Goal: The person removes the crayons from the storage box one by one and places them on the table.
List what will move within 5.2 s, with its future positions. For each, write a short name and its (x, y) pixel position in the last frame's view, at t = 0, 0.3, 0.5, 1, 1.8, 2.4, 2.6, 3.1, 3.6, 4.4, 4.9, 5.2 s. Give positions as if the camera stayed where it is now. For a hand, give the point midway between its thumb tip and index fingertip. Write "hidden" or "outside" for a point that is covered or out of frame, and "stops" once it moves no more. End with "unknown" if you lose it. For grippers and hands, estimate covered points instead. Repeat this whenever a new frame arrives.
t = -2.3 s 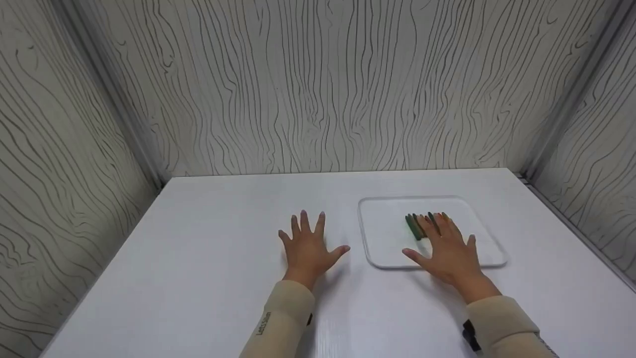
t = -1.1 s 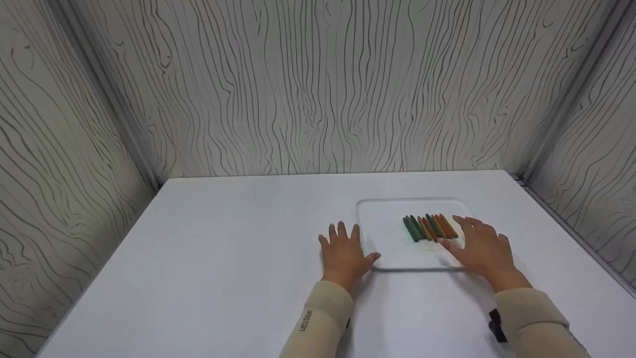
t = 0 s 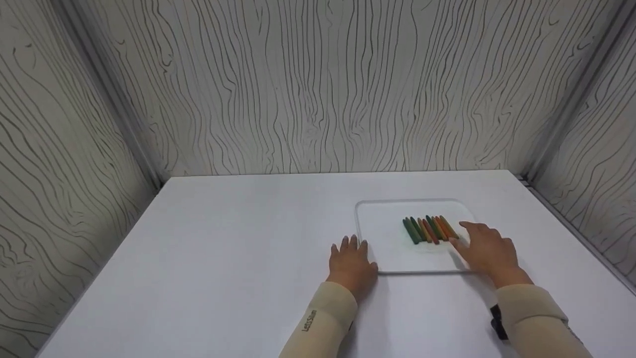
white plastic tray: (427, 236) (424, 237) (421, 240) (414, 246) (398, 255) (386, 263) (383, 265) (375, 266) (373, 268) (366, 268) stops
yellow crayon: (449, 228) (449, 228) (449, 228) (449, 228) (449, 228) (415, 256) (412, 259) (415, 263) (435, 253) (444, 258) (442, 263) (441, 263)
left hand: (376, 260) (373, 262) (369, 265) (358, 272) unknown
right hand: (461, 240) (460, 243) (458, 246) (449, 251) (435, 262) (427, 271) (425, 275) (429, 279) (449, 272) (458, 277) stops

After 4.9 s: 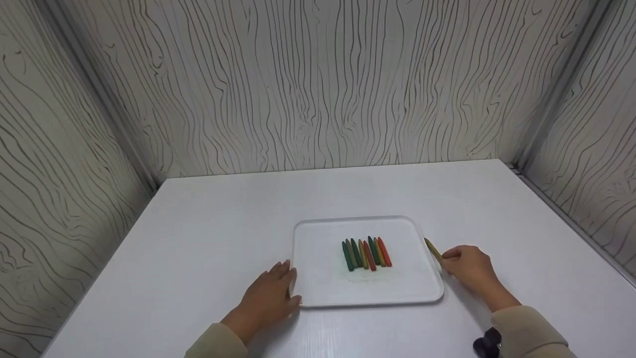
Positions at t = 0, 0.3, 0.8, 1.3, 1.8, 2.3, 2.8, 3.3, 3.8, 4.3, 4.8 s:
right hand: (450, 269) (451, 269) (449, 265) (453, 255) (456, 247) (454, 239) (439, 233) (419, 238) (404, 246) (398, 252) (397, 257)

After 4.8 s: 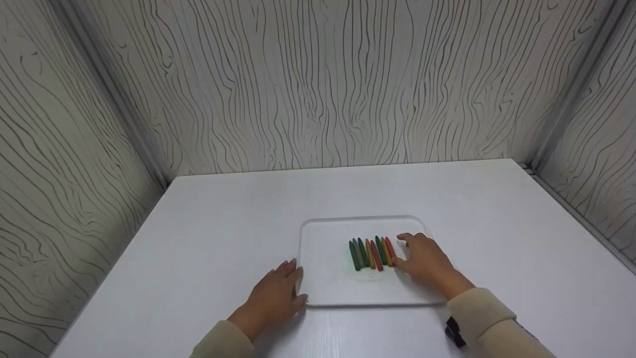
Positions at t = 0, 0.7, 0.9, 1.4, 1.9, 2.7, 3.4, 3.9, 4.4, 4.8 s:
red crayon: (392, 250) (395, 251) (395, 251) (395, 252) (401, 244) (428, 232) (450, 237) (450, 247) (449, 251) (448, 253)
right hand: (404, 257) (407, 264) (407, 265) (407, 266) (414, 259) (439, 247) (461, 253) (461, 262) stops

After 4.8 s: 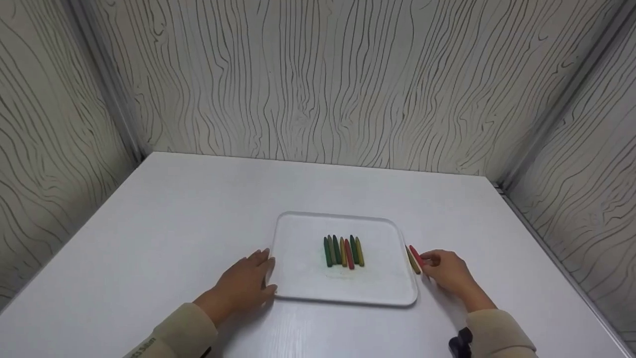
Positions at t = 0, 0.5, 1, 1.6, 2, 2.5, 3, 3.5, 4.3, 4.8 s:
right hand: (432, 271) (431, 271) (434, 266) (447, 256) (450, 251) (445, 241) (427, 236) (409, 237) (382, 246) (373, 254)

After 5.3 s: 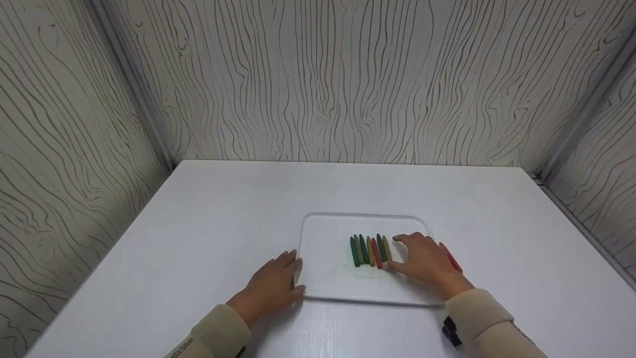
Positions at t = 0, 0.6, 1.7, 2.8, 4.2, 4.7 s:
yellow crayon: (388, 249) (388, 249) (392, 248) (404, 230) (457, 239) (462, 254)
right hand: (396, 261) (396, 263) (406, 263) (418, 246) (470, 257) (475, 269)

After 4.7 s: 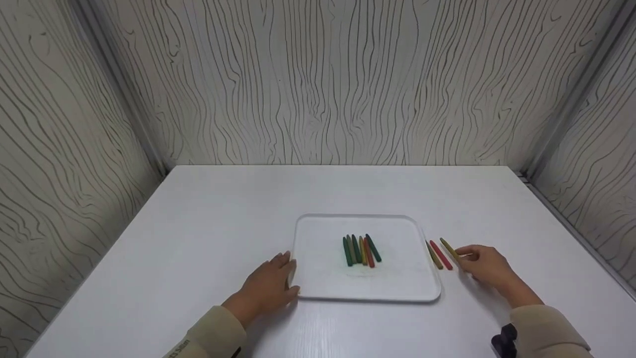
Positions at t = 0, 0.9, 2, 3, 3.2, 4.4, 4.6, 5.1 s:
right hand: (464, 265) (464, 268) (466, 262) (461, 244) (455, 241) (414, 243) (408, 245) (394, 248)

